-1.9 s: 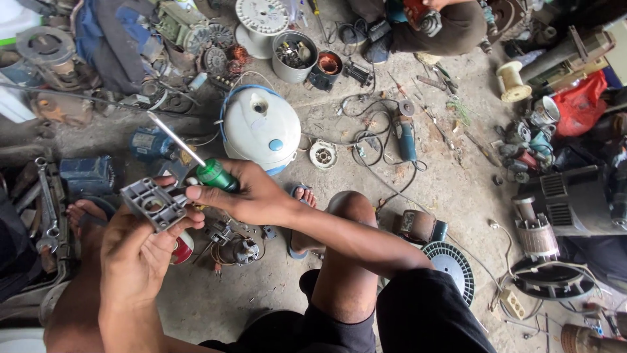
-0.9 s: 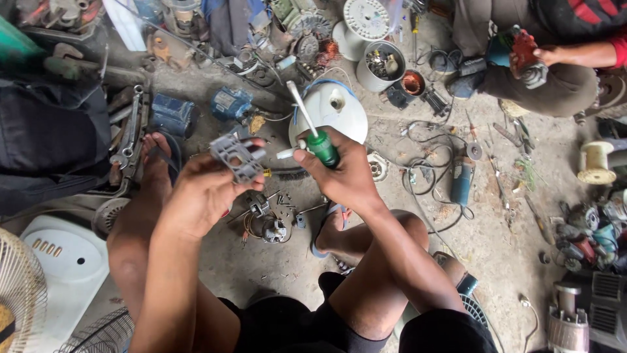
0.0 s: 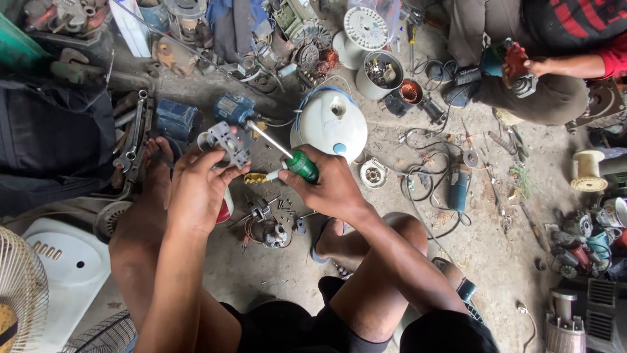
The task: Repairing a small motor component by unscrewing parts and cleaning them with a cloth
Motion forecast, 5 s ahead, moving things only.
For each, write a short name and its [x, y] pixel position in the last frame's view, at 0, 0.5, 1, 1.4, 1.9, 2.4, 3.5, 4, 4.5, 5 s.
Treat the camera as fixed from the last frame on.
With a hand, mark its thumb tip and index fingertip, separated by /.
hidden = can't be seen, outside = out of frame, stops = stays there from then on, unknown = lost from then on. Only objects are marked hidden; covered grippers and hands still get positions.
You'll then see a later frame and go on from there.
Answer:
gray metal gearbox housing: [225, 144] [185, 146] [178, 149] [195, 149] [182, 144] [188, 149] [222, 147] [256, 140] [263, 141] [269, 145]
green-handled screwdriver: [292, 159] [302, 167] [309, 212] [307, 206] [303, 199] [300, 220] [316, 183] [305, 130] [289, 130] [281, 147]
left hand: [226, 148]/[224, 146] [182, 146]/[189, 135] [175, 156]/[186, 140] [188, 159]/[204, 138] [180, 154]/[190, 135] [181, 158]/[197, 138] [219, 152]/[209, 147] [262, 141]/[259, 140] [281, 164]/[266, 131] [278, 169]/[262, 135]
right hand: [284, 175]/[288, 164] [291, 177]/[300, 173] [301, 212]/[307, 217] [382, 60]/[372, 67] [294, 206]/[300, 210] [290, 224]/[296, 229] [311, 189]/[318, 183] [284, 145]/[290, 139] [278, 147]/[276, 135] [285, 155]/[275, 140]

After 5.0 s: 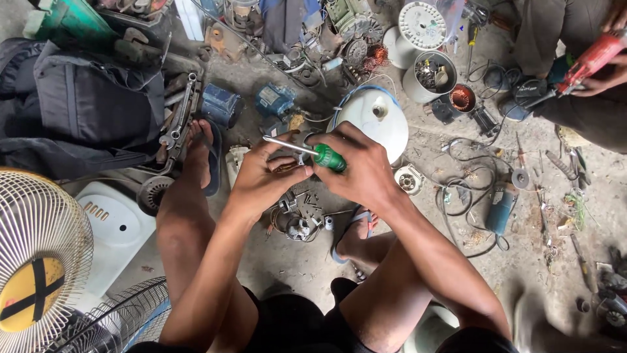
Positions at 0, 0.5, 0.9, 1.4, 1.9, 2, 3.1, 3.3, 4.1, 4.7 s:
gray metal gearbox housing: [306, 149] [301, 151] [299, 149] [279, 138] [288, 148] [288, 147] [292, 147] [292, 146] [290, 137] [295, 140]
green-handled screwdriver: [317, 154] [316, 154] [316, 152] [340, 150] [333, 152] [333, 152] [344, 155] [347, 154] [351, 149] [343, 154]
white plastic gear: hidden hidden hidden [273, 137] [291, 151] [291, 150] [290, 148] [289, 146] [291, 141] [293, 145]
left hand: [311, 173]/[300, 137] [310, 172]/[296, 135] [308, 169]/[290, 135] [274, 148]/[262, 118] [291, 163]/[282, 129] [291, 163]/[282, 129] [288, 157]/[284, 128] [284, 155]/[281, 127] [289, 152]/[279, 120] [292, 152]/[285, 127]
right hand: [321, 163]/[312, 146] [313, 165]/[309, 145] [314, 163]/[313, 145] [332, 155]/[327, 141] [333, 160]/[330, 151] [333, 160]/[330, 151] [340, 163]/[336, 154] [347, 165]/[342, 155] [344, 159]/[341, 147] [339, 166]/[338, 160]

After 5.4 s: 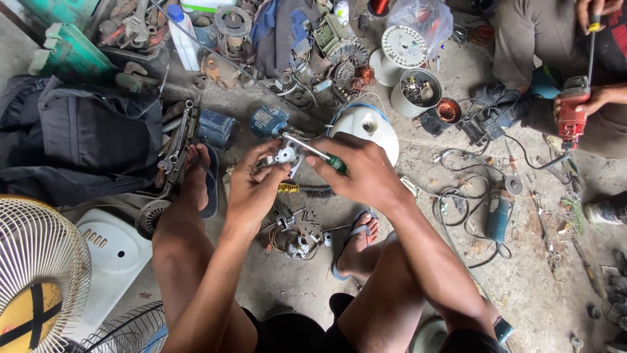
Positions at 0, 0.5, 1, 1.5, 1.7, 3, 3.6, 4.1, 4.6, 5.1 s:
gray metal gearbox housing: [287, 156] [278, 154] [279, 159] [288, 156] [289, 156] [234, 146] [219, 162] [208, 169] [210, 172] [216, 170]
green-handled screwdriver: [329, 160] [320, 161] [328, 163] [326, 166] [329, 167] [338, 175] [329, 231] [333, 232] [327, 236] [319, 230]
white plastic gear: [285, 155] [280, 155] [278, 161] [282, 159] [285, 160] [321, 168] [316, 233] [312, 240] [318, 237] [318, 235]
left hand: [288, 166]/[279, 143] [286, 169]/[272, 139] [276, 170]/[268, 140] [279, 160]/[275, 140] [283, 161]/[278, 142] [223, 153]/[219, 135] [207, 157]/[205, 160] [197, 165]/[191, 165] [200, 166]/[195, 168] [206, 163]/[202, 165]
right hand: [314, 166]/[309, 156] [321, 162]/[321, 160] [320, 165]/[325, 166] [318, 167]/[335, 176] [319, 168]/[337, 176] [339, 173]/[346, 183] [324, 232]/[327, 234] [313, 238]/[334, 246] [325, 243]/[333, 245] [315, 239]/[324, 235]

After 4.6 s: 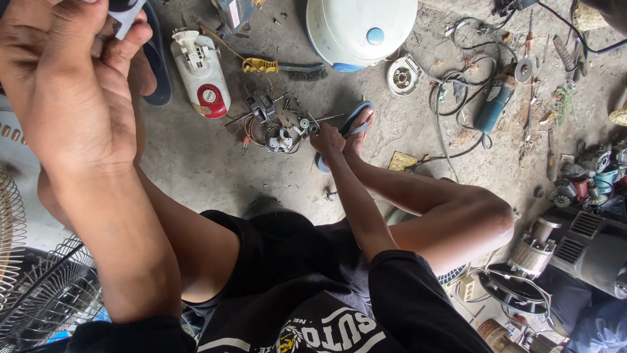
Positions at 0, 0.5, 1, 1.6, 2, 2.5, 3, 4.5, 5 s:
gray metal gearbox housing: [125, 12] [139, 8] [142, 4] outside outside outside outside outside outside
green-handled screwdriver: [315, 124] [305, 116] [302, 121] [306, 134] [282, 139] [321, 127] [304, 111] outside outside
left hand: outside outside outside outside outside outside outside [291, 4]/outside outside
right hand: [313, 132]/[321, 133] [300, 127]/[311, 122] [299, 130]/[309, 126] [304, 136]/[303, 123] [279, 143]/[282, 136] [310, 124]/[318, 139] [297, 112]/[306, 125] outside outside

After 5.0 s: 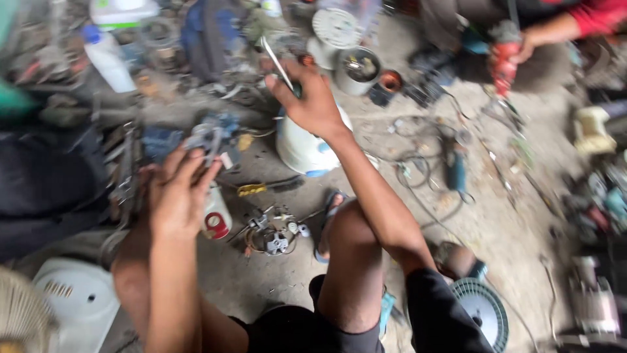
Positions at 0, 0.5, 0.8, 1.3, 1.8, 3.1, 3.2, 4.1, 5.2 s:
gray metal gearbox housing: [204, 140] [222, 149] [221, 150] [218, 159] [216, 143] [219, 168] [221, 169] [240, 177] [235, 175]
green-handled screwdriver: [292, 85] [264, 132] [256, 135] [253, 145] [256, 138] [254, 157] [256, 157] [271, 156] [265, 155]
left hand: [197, 157]/[192, 148] [214, 159]/[211, 146] [202, 154]/[210, 153] [198, 157]/[209, 153] [167, 166]/[200, 132] [226, 175]/[204, 153] [229, 177]/[204, 152] [227, 184]/[216, 164] [189, 164]/[197, 163]
right hand: [269, 81]/[262, 66] [240, 149]/[227, 119] [235, 156]/[225, 131] [231, 169]/[238, 151] [233, 157]/[221, 121] [239, 192]/[216, 150] [242, 191]/[217, 146] [263, 198]/[232, 153] [254, 198]/[221, 152]

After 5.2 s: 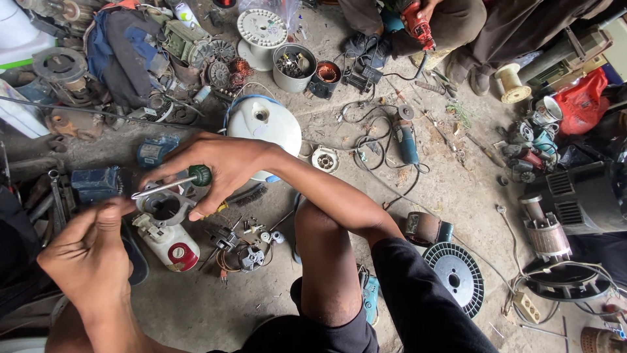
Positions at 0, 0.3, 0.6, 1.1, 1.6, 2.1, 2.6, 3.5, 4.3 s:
gray metal gearbox housing: [165, 206] [162, 203] [162, 201] [164, 194] [163, 179] [157, 177] stops
green-handled screwdriver: [194, 176] [193, 174] [194, 172] [195, 173] [201, 164] [197, 167] stops
left hand: [111, 205]/[122, 201] [128, 205]/[87, 184] [127, 209]/[92, 202] [88, 198]/[87, 192] [145, 198]/[121, 174] [150, 191]/[128, 170] [152, 192]/[133, 170] [151, 191]/[137, 171] [143, 200]/[151, 198]
right hand: [192, 224]/[142, 185] [191, 219]/[141, 181] [189, 219]/[142, 180] [188, 216]/[144, 173] [189, 202]/[151, 153] [181, 204]/[142, 151] [180, 206]/[141, 152] [181, 205]/[146, 153] [180, 208]/[140, 152]

